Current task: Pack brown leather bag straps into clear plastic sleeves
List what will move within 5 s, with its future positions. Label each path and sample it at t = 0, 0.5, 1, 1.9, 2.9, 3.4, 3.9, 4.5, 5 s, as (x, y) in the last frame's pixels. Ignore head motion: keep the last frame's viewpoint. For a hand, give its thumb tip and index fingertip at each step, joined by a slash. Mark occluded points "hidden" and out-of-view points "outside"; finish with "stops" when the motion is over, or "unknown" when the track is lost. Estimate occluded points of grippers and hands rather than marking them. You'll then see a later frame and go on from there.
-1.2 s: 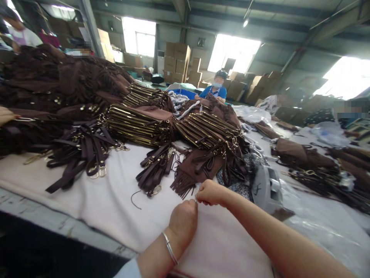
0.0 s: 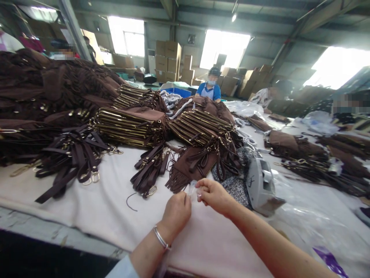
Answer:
long brown strap in clear sleeve: (189, 202) hidden hidden (179, 234) (194, 237) (213, 227) (213, 226) (215, 237) (205, 225)
left hand: (187, 197)/(187, 204) (188, 200)/(189, 204) (188, 200)/(187, 191) (190, 199)/(193, 206) (203, 207)/(203, 217) (202, 200)/(201, 202) (199, 202)/(198, 204) (197, 199)/(196, 208) (200, 197)/(201, 198)
right hand: (198, 194)/(195, 189) (195, 196)/(187, 186) (194, 195)/(187, 187) (199, 199)/(197, 189) (197, 197)/(201, 207) unknown

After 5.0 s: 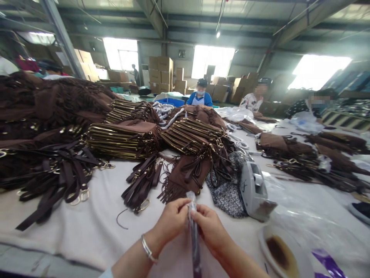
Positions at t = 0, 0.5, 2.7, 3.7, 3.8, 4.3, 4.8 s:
long brown strap in clear sleeve: (195, 238) (180, 206) hidden (154, 208) stops
small clear plastic sleeve: hidden hidden (290, 210) (205, 209) (198, 209) (201, 204) (206, 215)
left hand: (192, 208)/(193, 209) (185, 204)/(184, 208) unknown
right hand: (189, 212)/(186, 213) (196, 187)/(197, 185) (286, 208)/(288, 206) unknown

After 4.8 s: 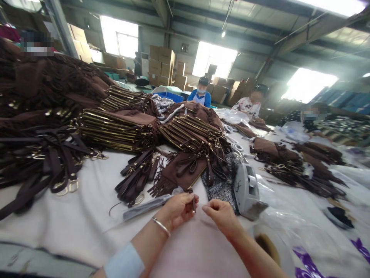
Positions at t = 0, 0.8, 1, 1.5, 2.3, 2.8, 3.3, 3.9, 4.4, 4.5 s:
small clear plastic sleeve: (202, 213) (204, 222) (204, 222) (199, 224) (199, 224) (201, 225) (200, 225) (203, 224) stops
right hand: (204, 206)/(207, 213) (202, 214)/(201, 218) (202, 213)/(201, 219) (199, 212)/(199, 219) (200, 214)/(200, 221) (199, 215)/(202, 222) (198, 215)/(198, 221) (201, 215)/(204, 221) stops

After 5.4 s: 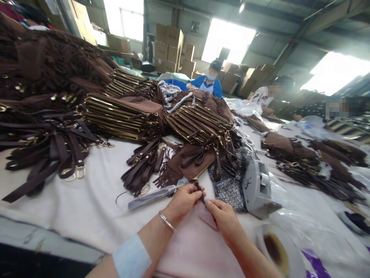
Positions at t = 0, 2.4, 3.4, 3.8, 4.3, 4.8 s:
brown fringed pouch: (188, 164) (188, 164) (184, 189) (178, 199) (202, 168) (204, 181)
small clear plastic sleeve: (208, 214) (195, 193) (186, 224) (186, 238) (183, 204) (186, 207)
left hand: (206, 193)/(204, 190) (197, 191)/(198, 197) (189, 227)/(189, 241) (190, 246)/(191, 253) (180, 200)/(185, 213) (189, 212)/(188, 217)
right hand: (206, 200)/(207, 212) (204, 192)/(204, 196) (194, 224)/(193, 228) (192, 185)/(190, 184) (199, 172)/(199, 172) (190, 200)/(190, 207)

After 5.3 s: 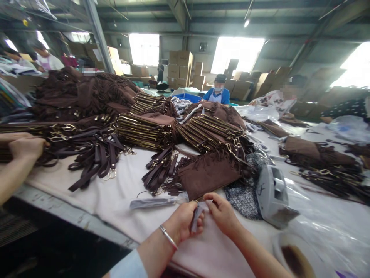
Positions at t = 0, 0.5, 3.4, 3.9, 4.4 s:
left hand: (200, 203)/(203, 213) (197, 210)/(200, 219) unknown
right hand: (208, 202)/(204, 202) (202, 208)/(198, 213) (296, 208)/(292, 213) (273, 228)/(277, 235) (194, 213)/(199, 224)

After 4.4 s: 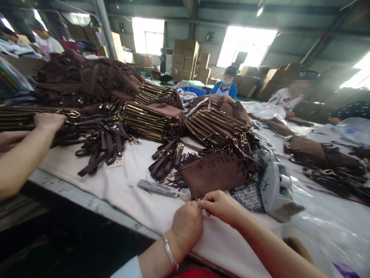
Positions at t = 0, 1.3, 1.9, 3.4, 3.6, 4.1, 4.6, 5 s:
small clear plastic sleeve: (199, 204) (199, 199) (198, 203) (199, 206) (200, 208) (209, 226) (220, 227) (220, 227)
left hand: (198, 207)/(201, 213) (197, 198)/(200, 209) (195, 206)/(197, 211) (200, 200)/(200, 215) (200, 205)/(202, 219) (207, 219)/(206, 231) (206, 216)/(203, 219) (208, 211)/(203, 216)
right hand: (202, 203)/(207, 212) (209, 213)/(207, 215) (201, 203)/(205, 211) (201, 209)/(202, 207) (201, 212)/(203, 213) (205, 211)/(206, 219) (210, 211)/(208, 218) (210, 210)/(210, 216)

